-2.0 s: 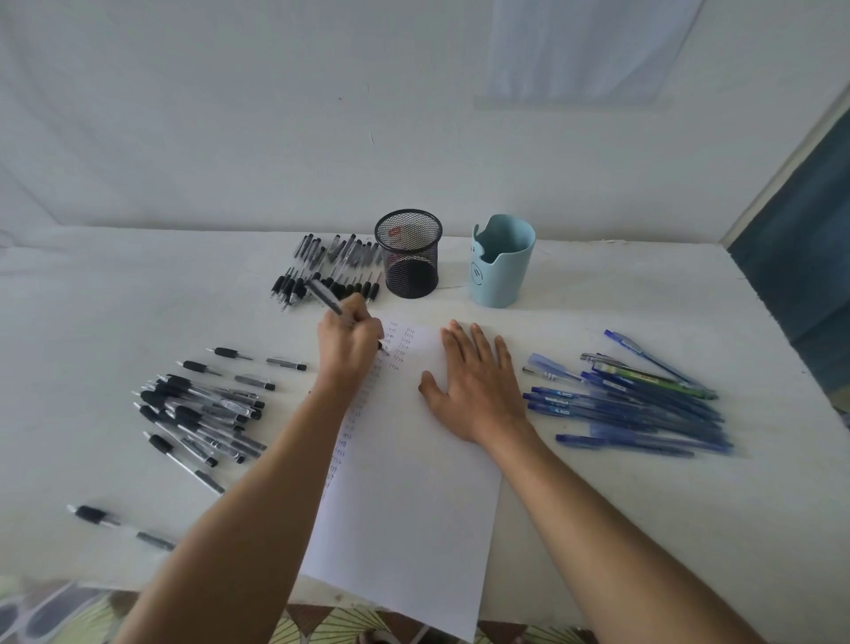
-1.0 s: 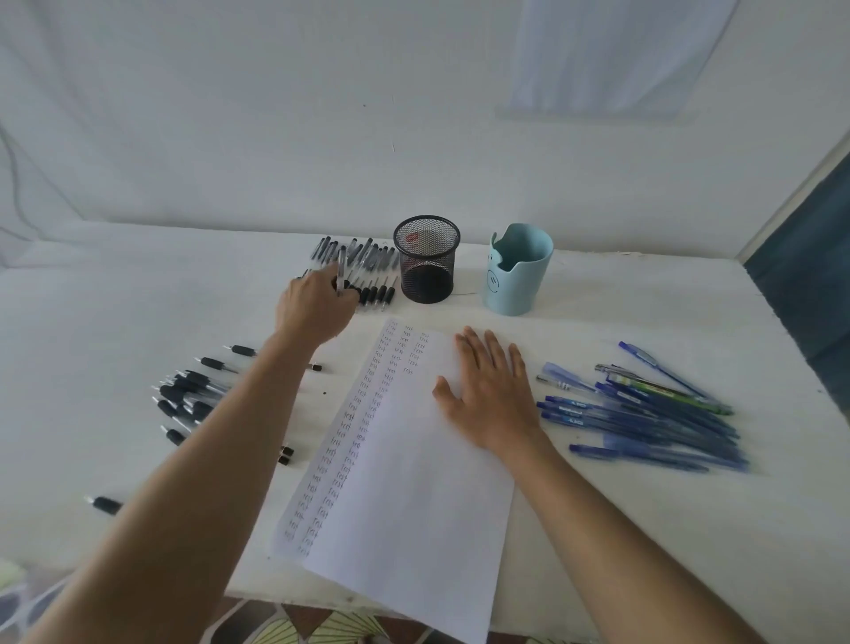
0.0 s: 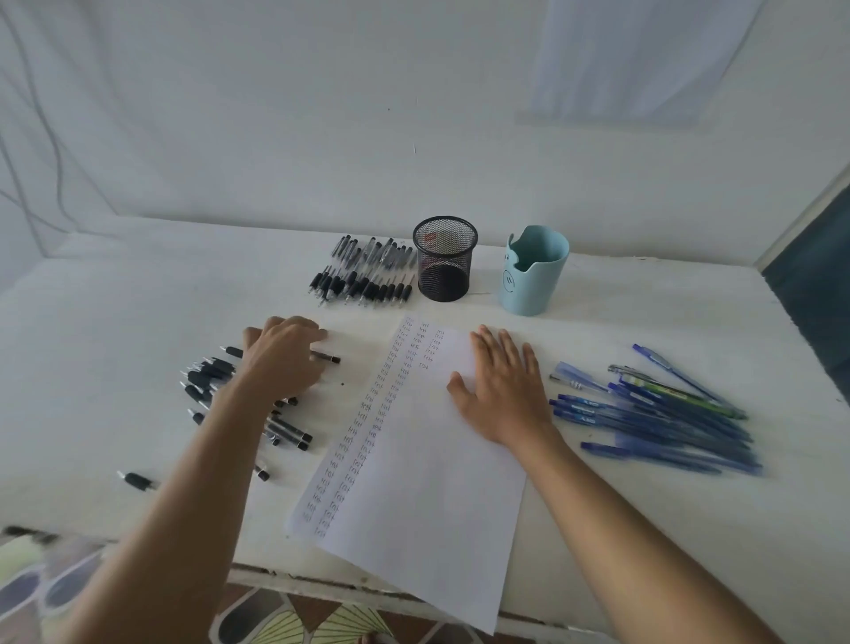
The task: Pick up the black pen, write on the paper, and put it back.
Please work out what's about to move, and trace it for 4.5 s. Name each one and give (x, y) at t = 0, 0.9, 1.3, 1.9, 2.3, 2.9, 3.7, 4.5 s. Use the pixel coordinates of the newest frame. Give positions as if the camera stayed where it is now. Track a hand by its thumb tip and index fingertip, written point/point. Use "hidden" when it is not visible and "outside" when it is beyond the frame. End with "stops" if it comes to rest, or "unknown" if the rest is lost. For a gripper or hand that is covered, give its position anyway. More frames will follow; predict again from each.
clear pen with black grip: (292, 351) (377, 313) (404, 319) (392, 325) (393, 324) (396, 326) (394, 327) (360, 300)
left hand: (313, 351)/(326, 327) (416, 308)/(404, 327) (429, 300)/(431, 322) (403, 349)/(400, 343) (399, 350)/(395, 342) (401, 350)/(398, 343) (400, 348)/(395, 343) (364, 287)/(371, 288)

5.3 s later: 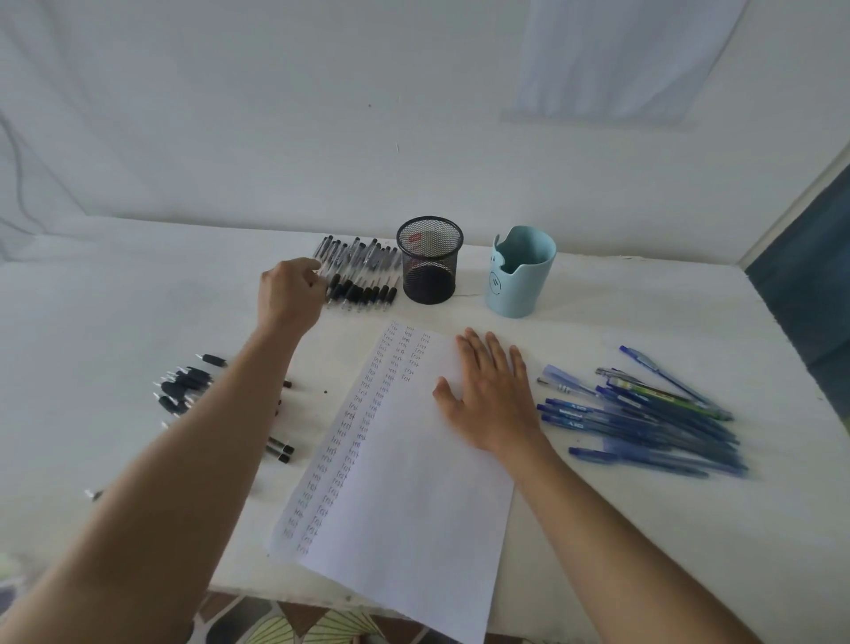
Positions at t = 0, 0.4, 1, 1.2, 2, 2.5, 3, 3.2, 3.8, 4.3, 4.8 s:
clear pen with black grip: (226, 364) (226, 364) (290, 327) (314, 352) (379, 327) (367, 339) (371, 338) (370, 338) (376, 343) (378, 344) (355, 338)
left hand: (313, 278)/(316, 265) (264, 368)/(283, 357) (309, 317)/(319, 317) (364, 338)/(324, 363) (379, 293)/(410, 302) (384, 356)/(371, 354) (378, 358)/(370, 353) (380, 357)/(373, 352) (383, 360)/(375, 352) (388, 361)/(374, 357) (371, 300)/(369, 312)

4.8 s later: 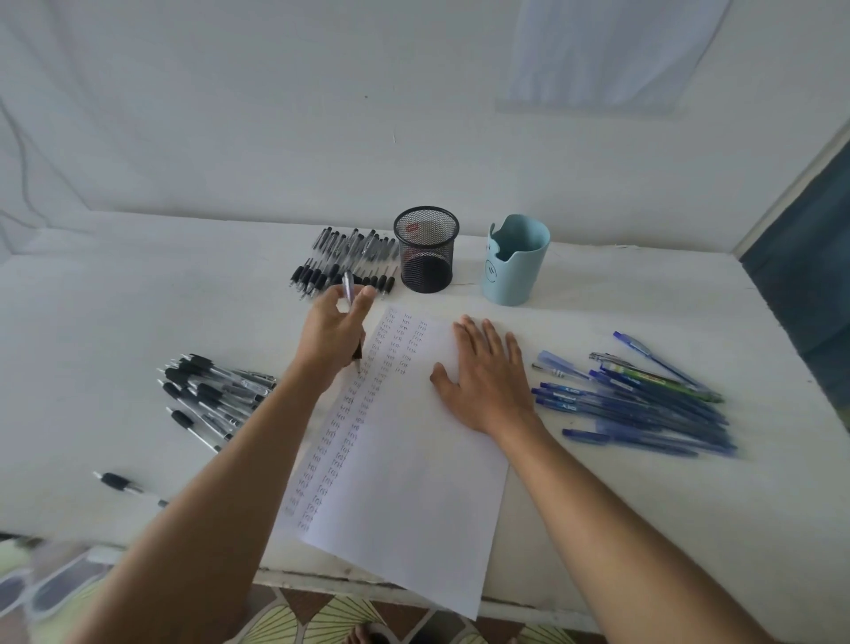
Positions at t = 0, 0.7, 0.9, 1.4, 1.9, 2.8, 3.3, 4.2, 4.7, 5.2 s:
clear pen with black grip: (353, 321) (310, 264) (316, 259) hidden hidden hidden hidden hidden hidden hidden
clear pen with black grip: hidden hidden hidden hidden hidden (338, 342) (349, 312) (363, 331) (368, 332) (370, 334)
left hand: (369, 287)/(367, 299) (301, 274)/(310, 272) (310, 266)/(319, 256) (307, 268)/(320, 257) (252, 372)/(268, 363) (388, 335)/(371, 348) (345, 273)/(382, 271) (374, 352)/(366, 347) stops

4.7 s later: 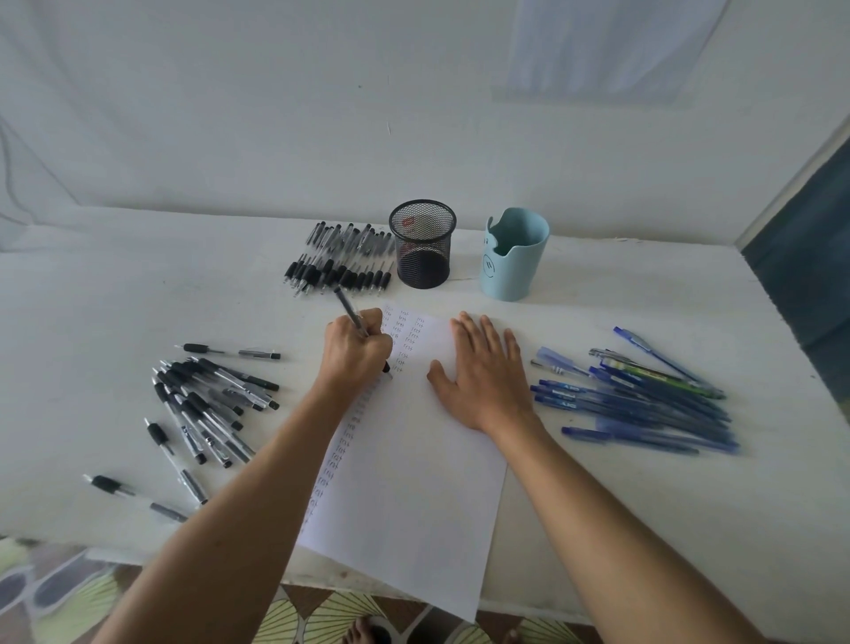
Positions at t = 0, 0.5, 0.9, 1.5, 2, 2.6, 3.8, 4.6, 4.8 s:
clear pen with black grip: (363, 331) (365, 332) (366, 334) (348, 325) (295, 261) hidden (264, 269) stops
clear pen with black grip: (228, 352) (228, 352) (228, 352) (228, 352) (228, 352) (228, 352) (318, 338) (356, 333) (355, 343)
left hand: (371, 351)/(365, 346) (374, 351)/(365, 347) (378, 352)/(370, 349) (346, 287)/(368, 299) (299, 270)/(299, 241) (283, 263)/(299, 256) (370, 334)/(341, 357) (389, 304)/(386, 334) (397, 337)/(381, 340)

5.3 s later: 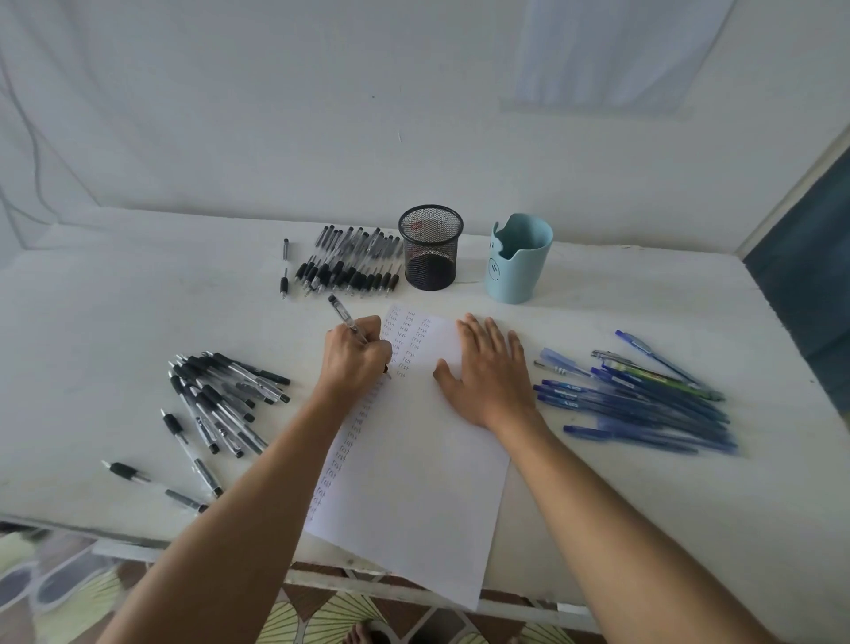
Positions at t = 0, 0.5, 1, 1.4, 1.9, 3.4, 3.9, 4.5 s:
clear pen with black grip: (359, 335) (363, 337) (367, 339) (369, 340) (331, 327) hidden hidden hidden
solid black pen: (255, 370) (255, 370) (255, 370) (255, 370) (255, 370) (255, 370) (255, 370) (278, 335)
left hand: (373, 359)/(363, 352) (376, 358)/(365, 353) (377, 359)/(368, 355) (381, 359)/(373, 355) (363, 343)/(362, 336) (297, 261)/(312, 257) (281, 355)/(295, 348) (309, 331)/(319, 319)

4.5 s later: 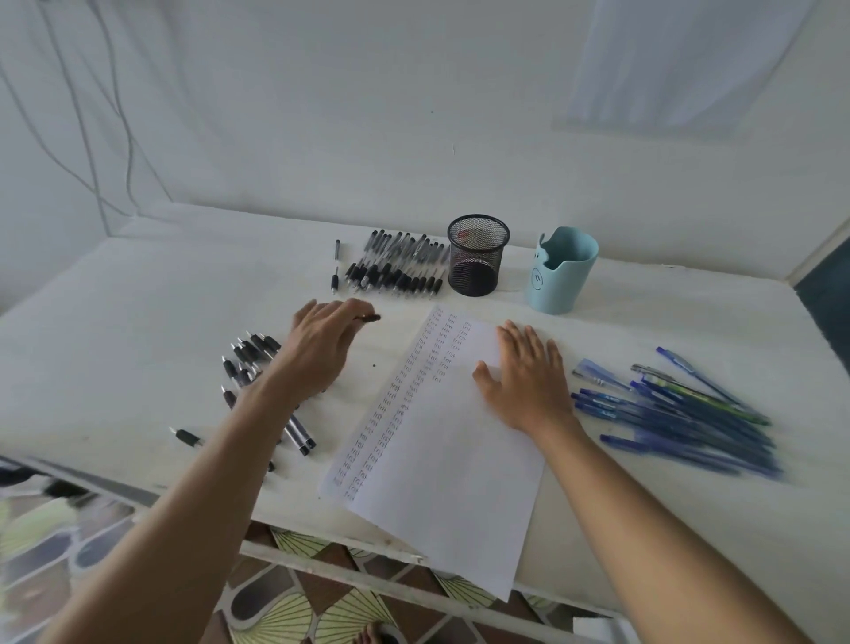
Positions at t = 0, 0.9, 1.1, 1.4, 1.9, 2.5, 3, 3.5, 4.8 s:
solid black pen: (345, 320) (400, 338) (408, 340) (411, 341) (413, 341) (403, 335) (415, 320) (477, 376) outside
left hand: (360, 324)/(370, 314) (419, 359)/(410, 358) (414, 363)/(409, 356) (415, 363)/(408, 355) (417, 364)/(412, 357) (414, 356)/(410, 353) (444, 331)/(444, 335) (496, 376)/(471, 391) outside
right hand: (484, 363)/(504, 325) (482, 361)/(505, 323) (481, 361)/(505, 322) (483, 361)/(504, 324) (483, 362)/(504, 324) (488, 364)/(503, 324) (492, 377)/(482, 336) (554, 389)/(560, 353) outside

